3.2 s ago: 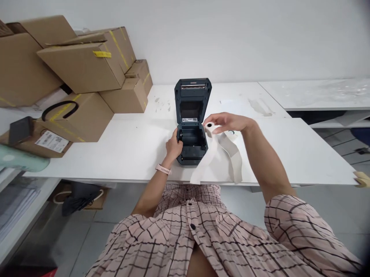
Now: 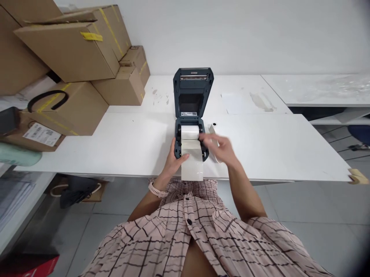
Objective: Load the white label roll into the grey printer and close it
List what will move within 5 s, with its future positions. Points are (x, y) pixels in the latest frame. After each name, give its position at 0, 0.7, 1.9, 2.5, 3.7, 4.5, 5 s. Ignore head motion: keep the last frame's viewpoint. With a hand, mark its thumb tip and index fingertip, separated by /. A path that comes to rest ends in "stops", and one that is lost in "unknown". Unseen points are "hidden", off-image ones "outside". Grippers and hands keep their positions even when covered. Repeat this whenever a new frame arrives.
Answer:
grey label printer: (191, 121) (192, 134) (191, 137) (191, 136) (192, 136) (190, 122) (191, 121)
left hand: (188, 151)/(175, 135) (172, 152)/(164, 140) (185, 159)/(176, 151) (185, 166)/(182, 176) (174, 151)/(172, 138) (180, 136)/(175, 125) (178, 137)/(179, 137)
right hand: (204, 138)/(197, 133) (214, 134)/(203, 123) (203, 148)/(208, 135) (199, 150)/(203, 133) (212, 148)/(208, 136) (193, 109)/(202, 86) (188, 140)/(175, 120)

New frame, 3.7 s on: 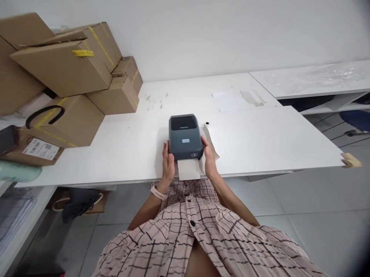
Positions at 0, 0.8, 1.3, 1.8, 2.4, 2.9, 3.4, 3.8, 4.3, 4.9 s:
grey label printer: (185, 137) (184, 123) stops
small narrow white label roll: (206, 126) (206, 126) (206, 126) (206, 126) (206, 126) (208, 127) (206, 126) (184, 138) stops
large wide white label roll: (188, 168) (188, 168) (184, 136) (245, 128) (221, 128) stops
left hand: (170, 153)/(167, 141) (176, 139)/(171, 128) (174, 140)/(176, 139) (173, 140)/(176, 139) (172, 140)/(175, 139) (172, 139)/(176, 139) (173, 140)/(176, 139) (173, 139)/(176, 137) (175, 140)/(177, 136) (178, 136)/(176, 132)
right hand: (206, 147)/(202, 135) (184, 112)/(191, 89) (184, 142)/(170, 123) (241, 137)/(247, 104) (226, 130)/(227, 113) (211, 125)/(205, 117) (208, 127)/(203, 124) (185, 140)/(178, 133) (182, 140)/(180, 138) (183, 179)/(177, 153)

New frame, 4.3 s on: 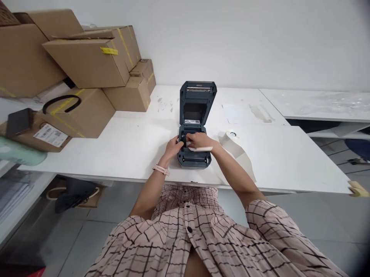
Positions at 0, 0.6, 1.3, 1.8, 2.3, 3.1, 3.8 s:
grey label printer: (195, 128) (195, 128) (195, 128) (194, 129) (194, 142) (193, 143) (193, 128)
left hand: (182, 143)/(184, 140) (187, 141)/(183, 136) (181, 145)/(176, 141) (172, 152)/(174, 149) (187, 147)/(181, 139) (187, 151)/(181, 144) (196, 173)/(189, 182)
right hand: (189, 144)/(187, 143) (186, 184)/(184, 157) (198, 169)/(191, 151) (229, 88)/(205, 91) (202, 149)/(209, 134) (203, 152)/(210, 140) (201, 154)/(205, 140)

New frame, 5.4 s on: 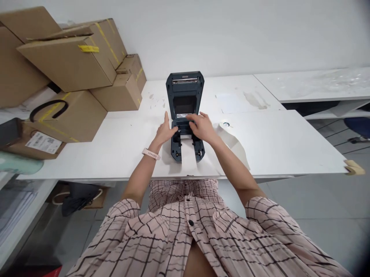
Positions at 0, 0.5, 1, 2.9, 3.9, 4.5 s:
small narrow white label roll: (186, 138) (184, 139) (214, 126) hidden (206, 128) (206, 128)
large wide white label roll: (225, 129) (225, 129) (225, 129) (186, 131) stops
left hand: (179, 125)/(166, 110) (176, 139)/(174, 124) (175, 138)/(173, 125) unknown
right hand: (189, 121)/(186, 115) (184, 138)/(179, 137) (214, 132)/(205, 128) (189, 140)/(184, 129) (178, 163)/(177, 150) (181, 159)/(179, 150)

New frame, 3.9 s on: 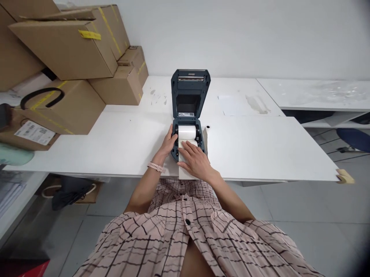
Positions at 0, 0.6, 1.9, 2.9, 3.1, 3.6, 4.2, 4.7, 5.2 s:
grey label printer: (188, 120) (188, 120) (189, 136) (188, 137) (188, 137) (188, 137) (188, 137) (189, 137) (189, 123)
large wide white label roll: (187, 132) (187, 132) (187, 132) (189, 168) stops
left hand: (177, 134)/(172, 123) (181, 143)/(172, 133) (179, 145)/(175, 136) (188, 168)/(184, 175) (189, 168)/(183, 176) (169, 157)/(170, 156) (171, 146)/(169, 137) (167, 148)/(170, 139) (172, 118)/(171, 108)
right hand: (178, 163)/(177, 149) (181, 159)/(179, 150) (196, 145)/(204, 133) unknown

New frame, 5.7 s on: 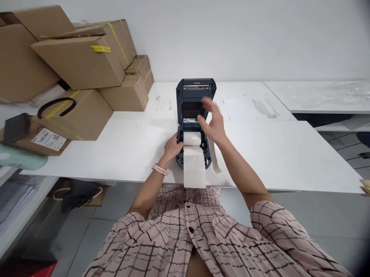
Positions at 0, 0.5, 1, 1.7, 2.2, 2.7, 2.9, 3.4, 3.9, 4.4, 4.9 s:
small narrow white label roll: (213, 135) (213, 135) (213, 135) (213, 135) (213, 135) (204, 134) (199, 134) (189, 144) stops
large wide white label roll: (192, 138) (191, 139) (248, 140) (223, 127) stops
left hand: (181, 143)/(180, 133) (179, 144)/(181, 142) (178, 144)/(181, 141) (178, 144)/(181, 141) (178, 144)/(181, 142) (179, 144)/(181, 142) (179, 143)/(182, 142) (180, 143)/(182, 140) stops
right hand: (199, 115)/(204, 97) (187, 147)/(177, 127) (244, 146)/(245, 121) (228, 129)/(224, 118) (220, 140)/(218, 134) unknown

